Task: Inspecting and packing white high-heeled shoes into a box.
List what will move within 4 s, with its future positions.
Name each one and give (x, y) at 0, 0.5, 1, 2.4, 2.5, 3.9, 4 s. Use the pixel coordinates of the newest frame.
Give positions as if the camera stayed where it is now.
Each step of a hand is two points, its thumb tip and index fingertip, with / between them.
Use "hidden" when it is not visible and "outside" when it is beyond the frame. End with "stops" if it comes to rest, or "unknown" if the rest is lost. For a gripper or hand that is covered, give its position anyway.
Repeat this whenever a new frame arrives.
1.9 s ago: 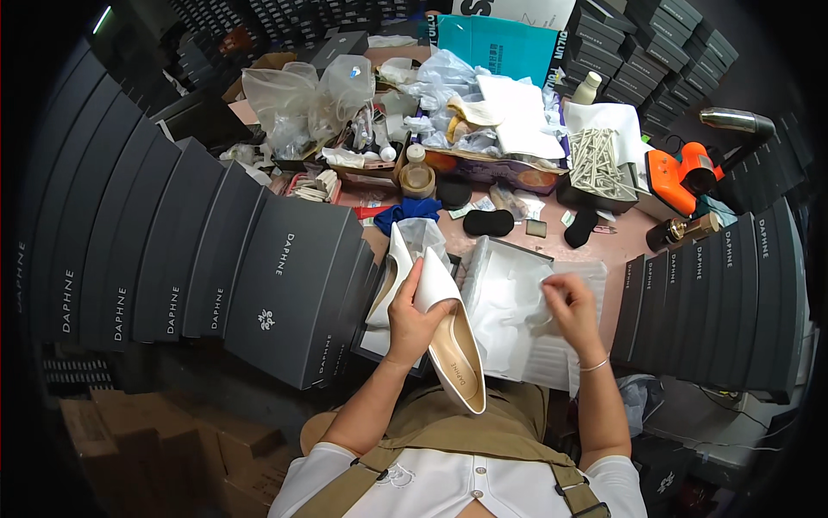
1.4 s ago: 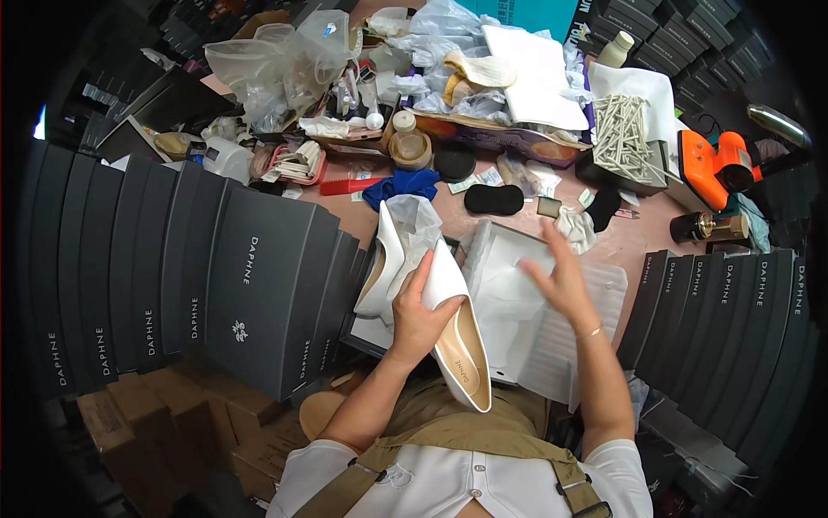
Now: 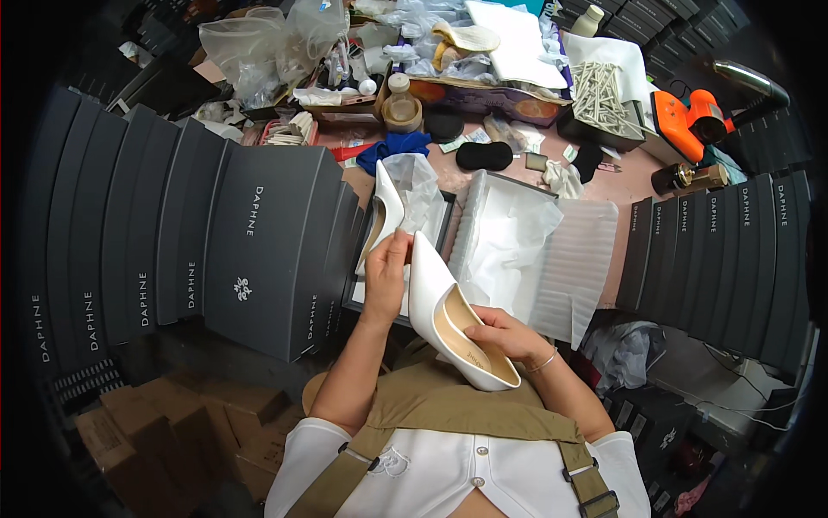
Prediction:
white high-heeled shoe: (450, 317) (462, 311) (459, 319) (504, 306) (507, 306) stops
white high-heeled shoe: (383, 214) (383, 214) (383, 214) (440, 304) (443, 305) (435, 304) (434, 304)
left hand: (410, 241)/(416, 243) (456, 294)/(443, 262) (441, 287)/(441, 264) (426, 297)/(442, 282) (433, 295)/(449, 281) (419, 305)/(441, 290) (417, 303)/(444, 294)
right hand: (466, 330)/(448, 317) (464, 318)/(461, 310) (522, 345)/(530, 346) (521, 327)/(523, 289) (523, 326)/(524, 291) (527, 324)/(510, 295) (528, 323)/(508, 296)

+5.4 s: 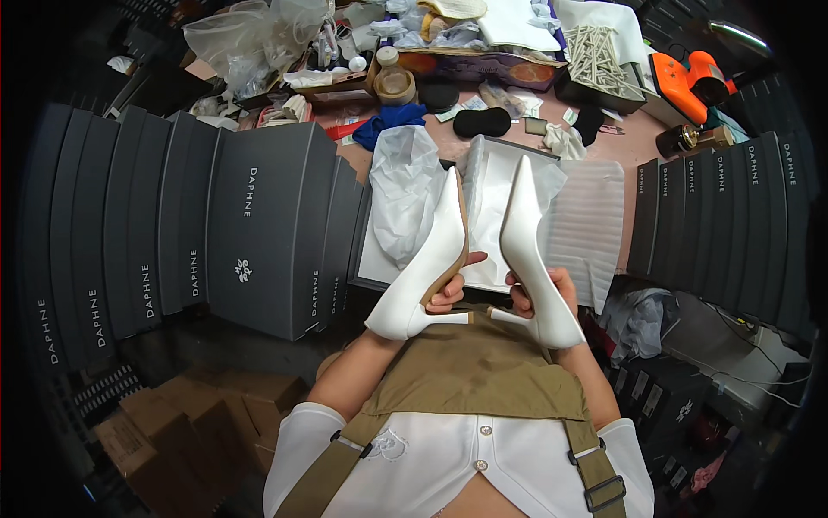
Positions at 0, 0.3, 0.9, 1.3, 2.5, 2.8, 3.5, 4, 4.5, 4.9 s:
white high-heeled shoe: (530, 263) (614, 224) (577, 204) stops
white high-heeled shoe: (430, 263) (428, 262) (456, 225) (466, 230) (659, 258) (577, 291) (527, 202) (494, 202) (518, 222) (502, 208)
white translucent shoe bag: (498, 207) (498, 207) (498, 207) (498, 207) (559, 178) (512, 218) (520, 215) (491, 229) (503, 222) (498, 213)
left hand: (445, 254)/(480, 260) (442, 247)/(486, 254) (437, 226)/(439, 195) (448, 228)/(454, 208) (568, 161)/(554, 156) (473, 271)/(468, 260) (502, 304)/(531, 293) (474, 355)/(470, 299) (470, 306)/(464, 260) (436, 231)/(434, 212)
right hand: (548, 267)/(513, 266) (621, 232)/(600, 212) (586, 212)/(602, 188) (490, 309)/(503, 246) (684, 350)/(644, 281) (578, 324)/(573, 303) (491, 284)/(499, 252) (453, 267)/(459, 235) (514, 261)/(517, 230) (495, 247)/(522, 213)

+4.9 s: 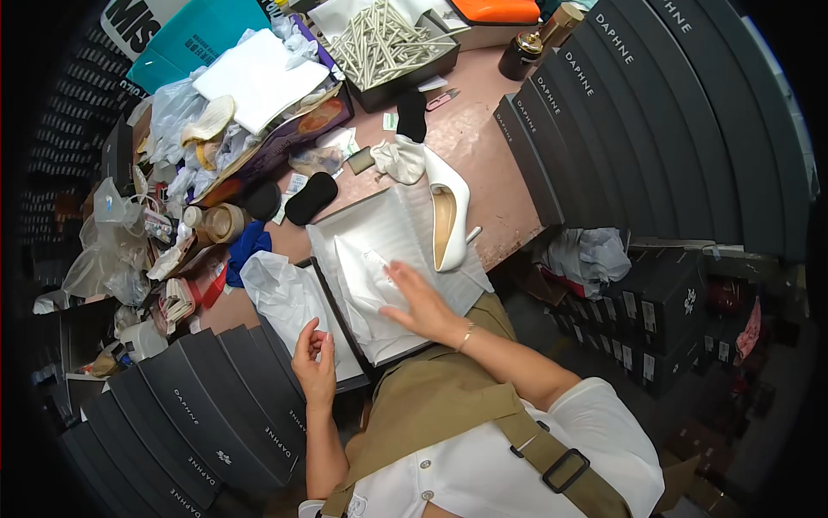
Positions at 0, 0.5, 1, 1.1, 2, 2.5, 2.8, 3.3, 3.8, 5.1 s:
white high-heeled shoe: (448, 207) (435, 219) (375, 311) (369, 323) (376, 325) (400, 318) (398, 326) (381, 261) (379, 260) (359, 278)
white translucent shoe bag: (371, 278) (340, 301) stops
white translucent shoe bag: (285, 295) (285, 295) (285, 295) (285, 295) (285, 295) (285, 295) (285, 295) (285, 295) (285, 287) (360, 296)
left hand: (328, 337)/(317, 320) (430, 312)/(411, 285) (390, 391)/(376, 370) (391, 400)/(376, 376) (402, 405)/(373, 387) (423, 420)/(343, 384) (440, 411)/(382, 376) (314, 323)/(282, 303) (260, 291)/(258, 296) (389, 386)/(395, 369)
right hand: (386, 314)/(389, 266) (446, 254)/(472, 206) (391, 330)/(393, 275) (389, 337)/(387, 285) (394, 340)/(388, 292) (402, 325)/(377, 304) (393, 315)/(360, 303) (420, 329)/(405, 272) (421, 336)/(399, 288) (413, 334)/(390, 310)

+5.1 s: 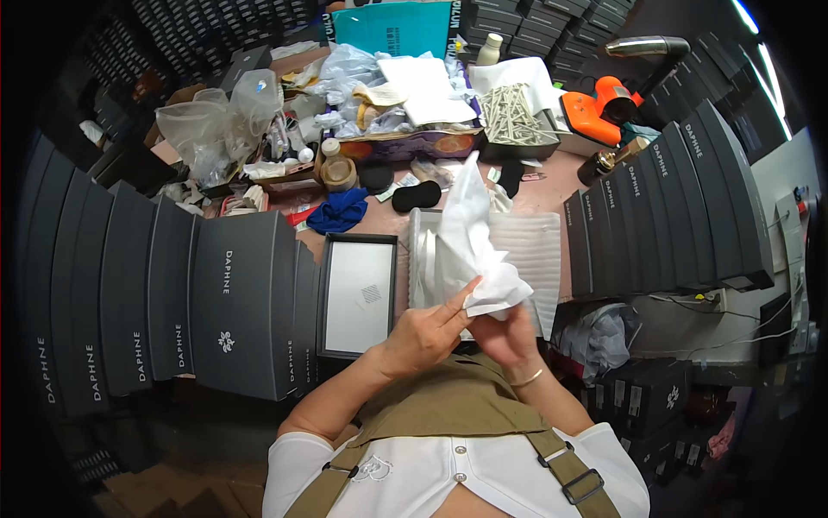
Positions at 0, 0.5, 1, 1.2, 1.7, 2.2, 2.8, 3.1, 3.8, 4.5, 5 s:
white high-heeled shoe: (463, 246) (457, 252) (446, 283) (444, 288) (439, 299) (434, 309) (446, 318) hidden hidden hidden hidden
white high-heeled shoe: (445, 247) (445, 247) (445, 247) (445, 247) (445, 247) (445, 247) (445, 247) (445, 247) (445, 247) (445, 247) (439, 265)
white translucent shoe bag: (475, 246) (463, 248) (461, 271) (462, 277) (437, 303) (435, 305) (438, 319) (430, 306) (461, 302) (548, 270) (526, 241)
white foam wrapping sheet: (527, 259) (527, 259) (527, 259) (527, 259) (527, 259) (527, 259) (527, 259) (527, 259) (527, 259) (527, 259) (494, 275)
left hand: (454, 330)/(479, 304) (364, 293)/(381, 311) (420, 289)/(441, 285) (436, 289)/(456, 285) (395, 303)/(418, 304) (414, 337)/(431, 334) (418, 337)/(435, 334) (382, 316)/(404, 308) (433, 291)/(429, 267) (427, 313)/(426, 307) (417, 329)/(420, 336)
right hand: (494, 292)/(478, 275) (447, 330)/(446, 316) (454, 353)/(430, 323) (472, 330)/(442, 289) (472, 305)/(458, 290) (425, 328)/(426, 321) (441, 379)/(420, 363) (470, 301)/(465, 289) (498, 289)/(488, 277) (550, 251)/(551, 223) (436, 310)/(447, 282)

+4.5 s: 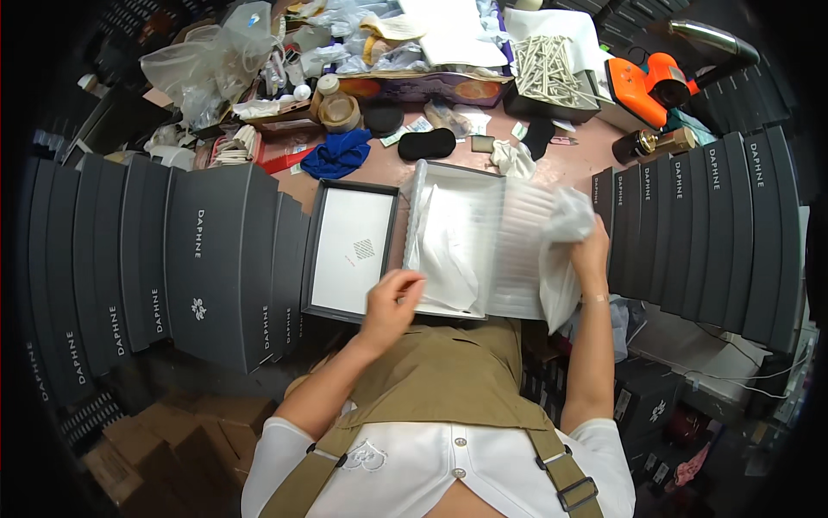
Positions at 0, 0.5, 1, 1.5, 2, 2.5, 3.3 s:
white high-heeled shoe: (442, 253) (442, 239) (437, 224) hidden hidden hidden hidden
white translucent shoe bag: (445, 253) (440, 239) (442, 224) hidden hidden hidden hidden
white translucent shoe bag: (564, 253) (545, 214) (545, 214) (542, 218) (538, 208) (453, 229) hidden
white foam wrapping sheet: (517, 249) (503, 249) (479, 244) (486, 243) (500, 284) stops
dark grey DAPHNE shoebox lid: (351, 250) (351, 250) (351, 250) (351, 250) (351, 250) (351, 250) (489, 213)
left hand: (419, 285)/(420, 276) (411, 292)/(414, 299) (438, 322)/(439, 312) (475, 261)/(482, 245) (487, 217)/(474, 174) (466, 229)/(463, 229) (429, 274)/(433, 252)
right hand: (570, 232)/(577, 202) (434, 273)/(451, 243) (435, 269)/(436, 244) (561, 252)/(580, 240) (581, 251)/(609, 209) (481, 308)/(476, 290) (531, 229)/(505, 229)

